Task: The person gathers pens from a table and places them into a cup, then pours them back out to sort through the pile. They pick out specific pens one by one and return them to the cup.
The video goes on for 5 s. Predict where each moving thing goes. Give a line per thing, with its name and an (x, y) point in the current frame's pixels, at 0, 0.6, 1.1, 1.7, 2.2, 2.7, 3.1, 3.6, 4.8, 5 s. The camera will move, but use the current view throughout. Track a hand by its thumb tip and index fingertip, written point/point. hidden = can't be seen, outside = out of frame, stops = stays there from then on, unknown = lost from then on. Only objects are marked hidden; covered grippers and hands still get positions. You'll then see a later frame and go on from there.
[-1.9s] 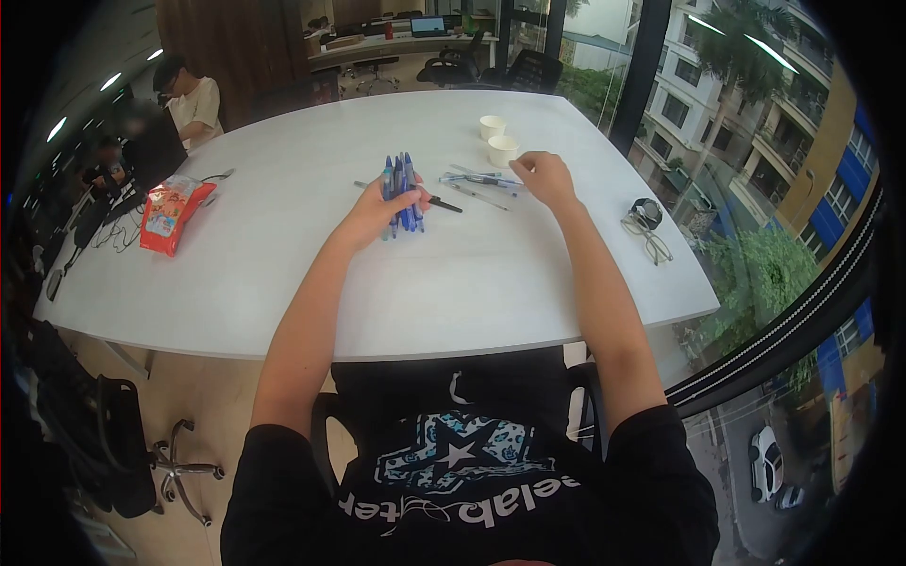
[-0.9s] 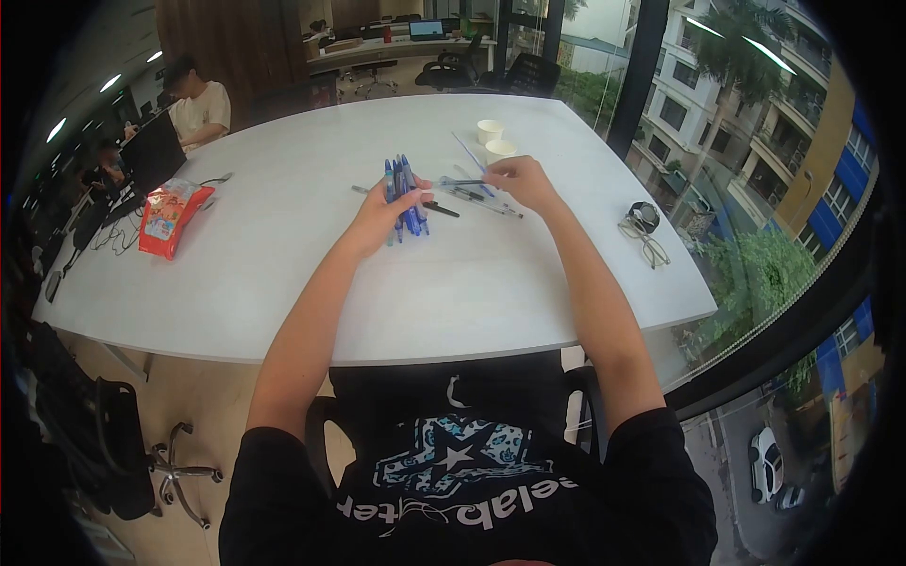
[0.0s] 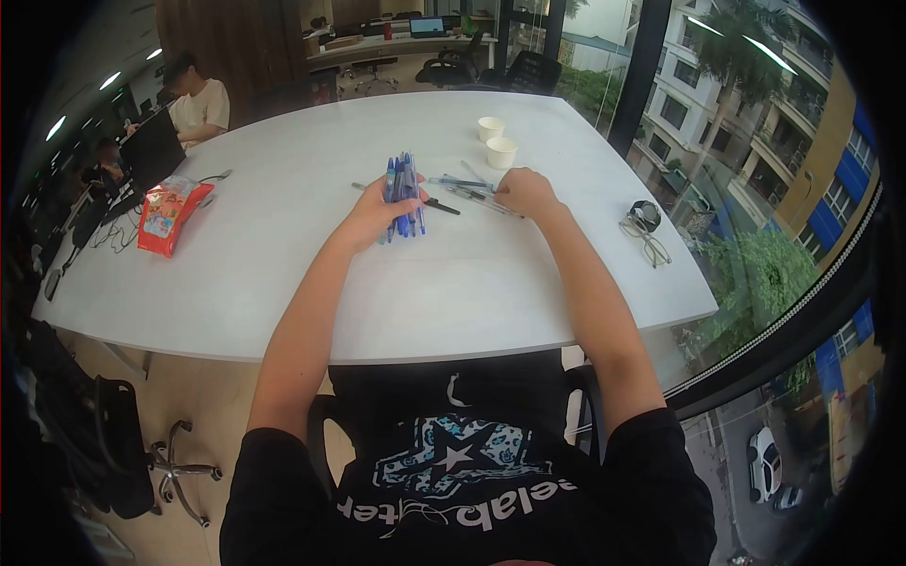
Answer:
bunch of blue pens: (402, 197) (405, 194) (381, 179) (395, 186) (392, 188) (394, 190) (386, 184) (405, 209) (468, 196) (515, 108)
clear whitish pen: (480, 177) (418, 158) (393, 164) hidden hidden hidden hidden hidden hidden hidden
clear pen with teal cap: (460, 183) (455, 185) (451, 187) (421, 167) hidden hidden hidden hidden hidden hidden
clear pen with blue grip: hidden hidden hidden hidden (486, 175) (430, 165) hidden hidden hidden hidden
left hand: (418, 202)/(419, 181) (418, 182)/(417, 173) (398, 174)/(394, 162) (411, 179)/(406, 166) (409, 179)/(405, 167) (411, 175)/(408, 167) (401, 168)/(401, 164) (428, 208)/(421, 201) (348, 190)/(347, 183) (345, 181)/(347, 179)
right hand: (499, 202)/(502, 198) (440, 187)/(440, 190) (461, 183)/(469, 186) (442, 185)/(442, 187) (474, 181)/(486, 182) (451, 175)/(450, 185) (425, 201)/(446, 217) (423, 190)/(420, 185) (452, 191)/(456, 184) (501, 92)/(509, 88)

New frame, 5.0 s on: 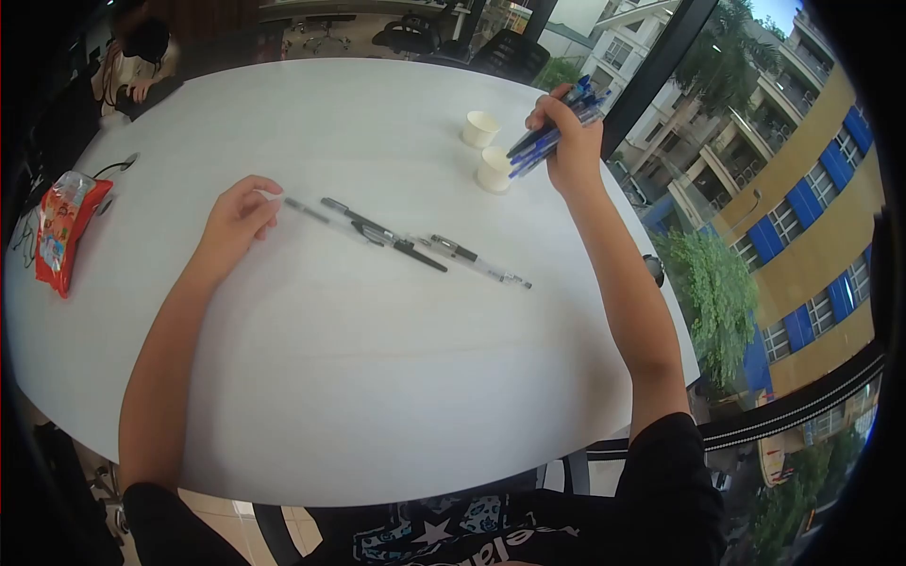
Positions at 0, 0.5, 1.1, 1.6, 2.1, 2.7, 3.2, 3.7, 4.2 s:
bunch of blue pens: (556, 130) (522, 127) (508, 149) stops
clear pen with gray cap: (323, 221) (323, 221) (323, 221) (323, 221) (321, 218) (320, 215) (266, 193) (282, 202) (281, 201)
left hand: (275, 202)/(279, 195) (267, 199)/(275, 192) (272, 209)/(277, 204) (281, 222)/(271, 206) (338, 204)/(293, 209) (315, 221)/(297, 221) (294, 167)/(282, 196) (310, 189)/(295, 218) (311, 191)/(297, 216)
right hand: (543, 100)/(552, 96) (510, 108)/(515, 104) (485, 163)/(496, 147) (504, 212)/(514, 194) (497, 221)/(502, 208) (503, 238)/(505, 215) stops

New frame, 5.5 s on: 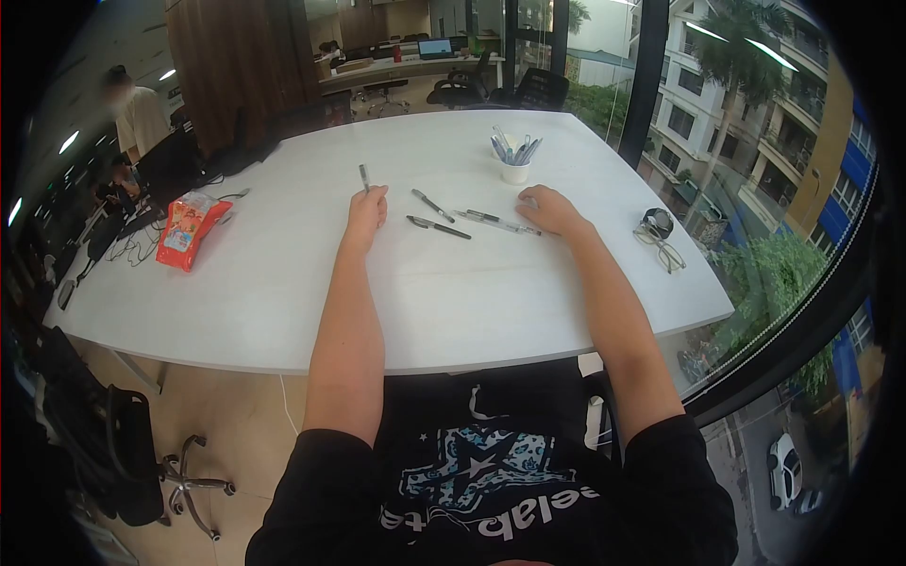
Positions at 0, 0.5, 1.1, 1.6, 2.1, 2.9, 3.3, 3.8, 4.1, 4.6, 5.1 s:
clear pen with gray cap: (365, 185) (365, 186) (365, 186) (367, 184) (430, 173) (395, 169) hidden hidden hidden hidden hidden
solid black pen: (439, 226) (439, 226) (439, 226) (431, 229) (427, 198) (390, 176) hidden hidden hidden hidden hidden
clear pen with dark gray cap: (433, 205) (433, 205) (433, 205) (433, 205) (434, 191) (435, 170) (386, 186) hidden hidden hidden hidden
clear gel pen: (484, 221) (484, 221) (484, 221) hidden hidden hidden (480, 213) (468, 185) (460, 174) hidden hidden
clear pen with black cap: (503, 222) (503, 222) (503, 222) (503, 222) (503, 222) (503, 222) (503, 222) (503, 222) (503, 222) (496, 219) (442, 181)
bunch of black pens: hidden hidden hidden hidden hidden hidden (390, 178) (403, 176) (442, 184) (392, 183) (422, 169)
right hand: (520, 210)/(523, 199) (519, 210)/(522, 199) (520, 208)/(523, 200) (447, 236)/(456, 232) (439, 219)/(445, 218) (460, 193)/(462, 204) (467, 215)/(479, 211) (470, 196)/(470, 195) (471, 176)/(467, 180) (507, 232)/(511, 223) (469, 184)/(471, 184)

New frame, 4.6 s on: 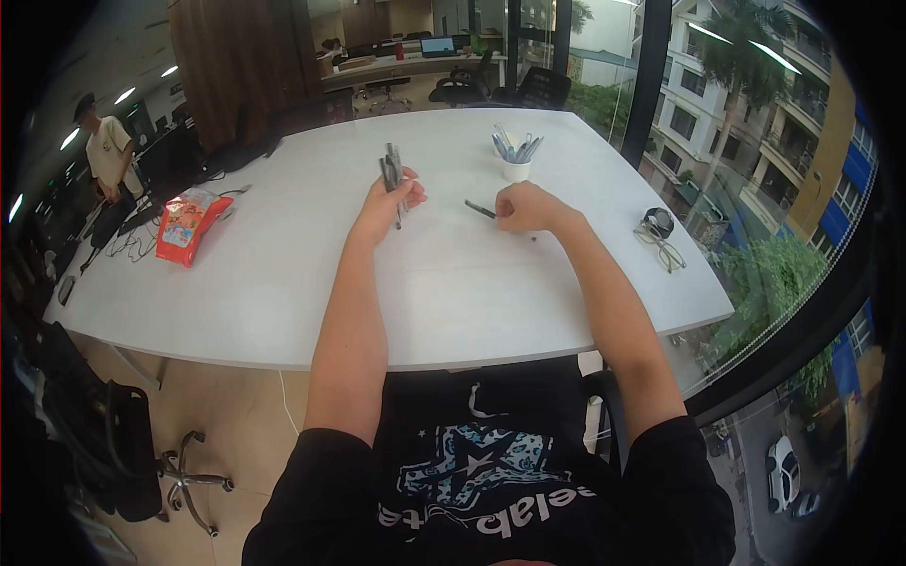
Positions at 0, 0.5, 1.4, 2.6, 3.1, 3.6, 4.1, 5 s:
clear pen with black cap: (497, 216) (413, 183) hidden hidden hidden hidden hidden hidden
bunch of black pens: (394, 180) (429, 165) (467, 156) (512, 131) stops
left hand: (409, 179)/(412, 176) (446, 151)/(450, 155) (485, 190)/(482, 200) (419, 193)/(421, 179) (427, 208)/(411, 191) (428, 211)/(411, 194) (427, 211)/(411, 194) (380, 210)/(374, 192)
right hand: (507, 230)/(512, 221) (470, 181)/(472, 181) (455, 145)/(466, 169) (506, 140)/(505, 133) (538, 190)/(546, 183) (538, 199)/(547, 189) (539, 196)/(550, 186) (497, 158)/(508, 157)

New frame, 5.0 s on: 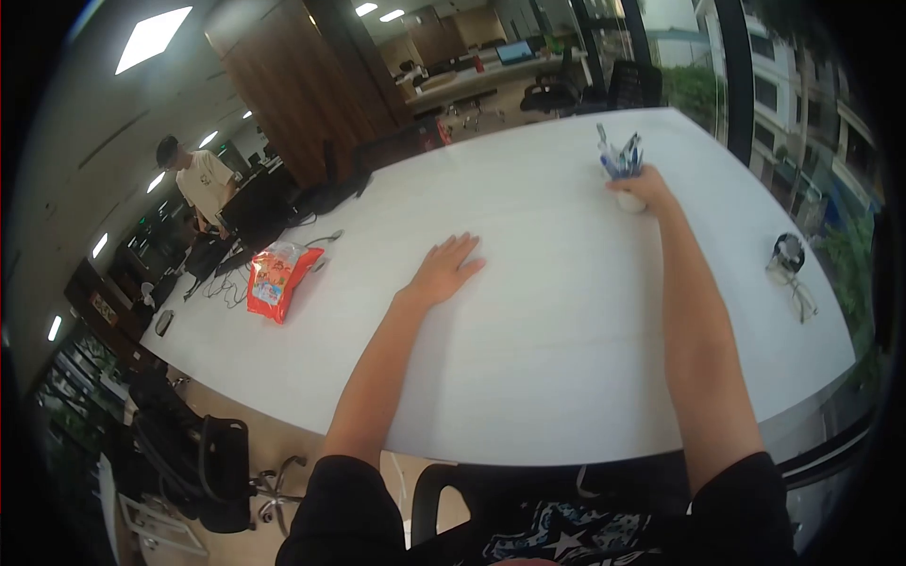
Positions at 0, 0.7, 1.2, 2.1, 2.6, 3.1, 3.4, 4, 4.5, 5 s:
bunch of blue pens: (623, 164) (578, 197) (570, 264) (583, 271) (583, 271) (582, 271) (583, 264) (581, 287) (586, 292) (577, 282)
bunch of black pens: (617, 143) (617, 143) (617, 143) (618, 150) (570, 77) (554, 249) hidden hidden hidden hidden
left hand: (481, 263)/(473, 239) (477, 260)/(471, 241) (471, 266)/(466, 249) (460, 276)/(464, 252) (459, 279)/(463, 255) (491, 235)/(488, 239) (552, 240)/(553, 231) (576, 327)/(573, 277) (574, 324)/(578, 285) (579, 303)/(577, 273)
right hand: (608, 184)/(619, 179) (574, 217)/(588, 197) (551, 301)/(566, 241) (616, 155)/(642, 145) (541, 81)/(549, 85) (542, 270)/(564, 236) (554, 241)/(561, 241) (593, 322)/(581, 275) (610, 323)/(592, 288) (601, 304)/(591, 274)

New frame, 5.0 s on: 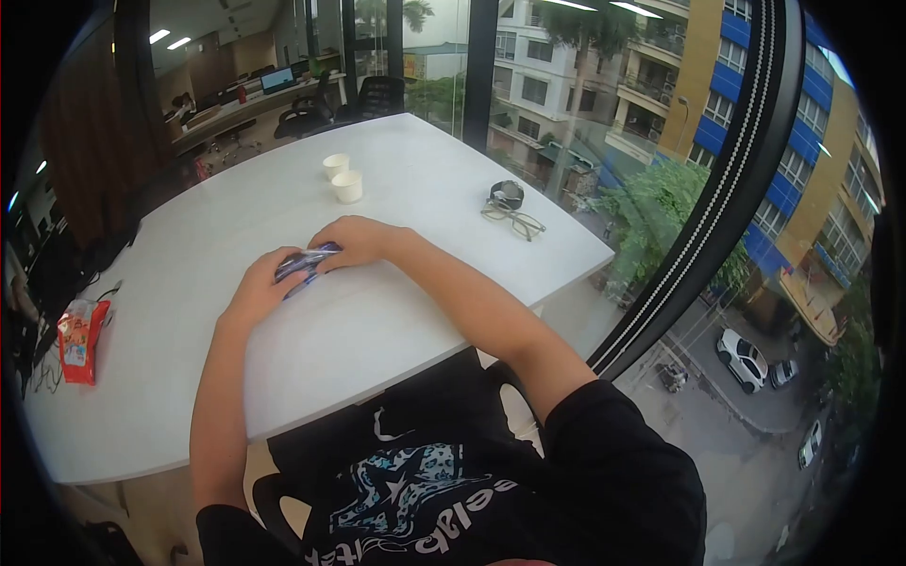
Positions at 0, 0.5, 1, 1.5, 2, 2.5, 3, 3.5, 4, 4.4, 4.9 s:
bunch of blue pens: (304, 265) (305, 268) (319, 273) (322, 268) (319, 272) (317, 267) (320, 271) (317, 265) (320, 274) (318, 264) (320, 275)
left hand: (303, 277)/(299, 254) (307, 289)/(291, 241) (299, 242)/(287, 240) (316, 308)/(303, 248) (307, 298)/(310, 257) (303, 280)/(302, 255) (314, 310)/(309, 260) (307, 287)/(300, 256) (308, 308)/(308, 264) (303, 287)/(301, 258) (316, 328)/(307, 258)
right hand: (323, 273)/(312, 254) (313, 287)/(300, 240) (313, 229)/(337, 213) (339, 293)/(314, 238) (333, 285)/(326, 266) (324, 272)/(319, 248) (341, 287)/(319, 257) (328, 279)/(318, 250) (342, 290)/(321, 264) (328, 277)/(315, 248) (339, 297)/(312, 254)

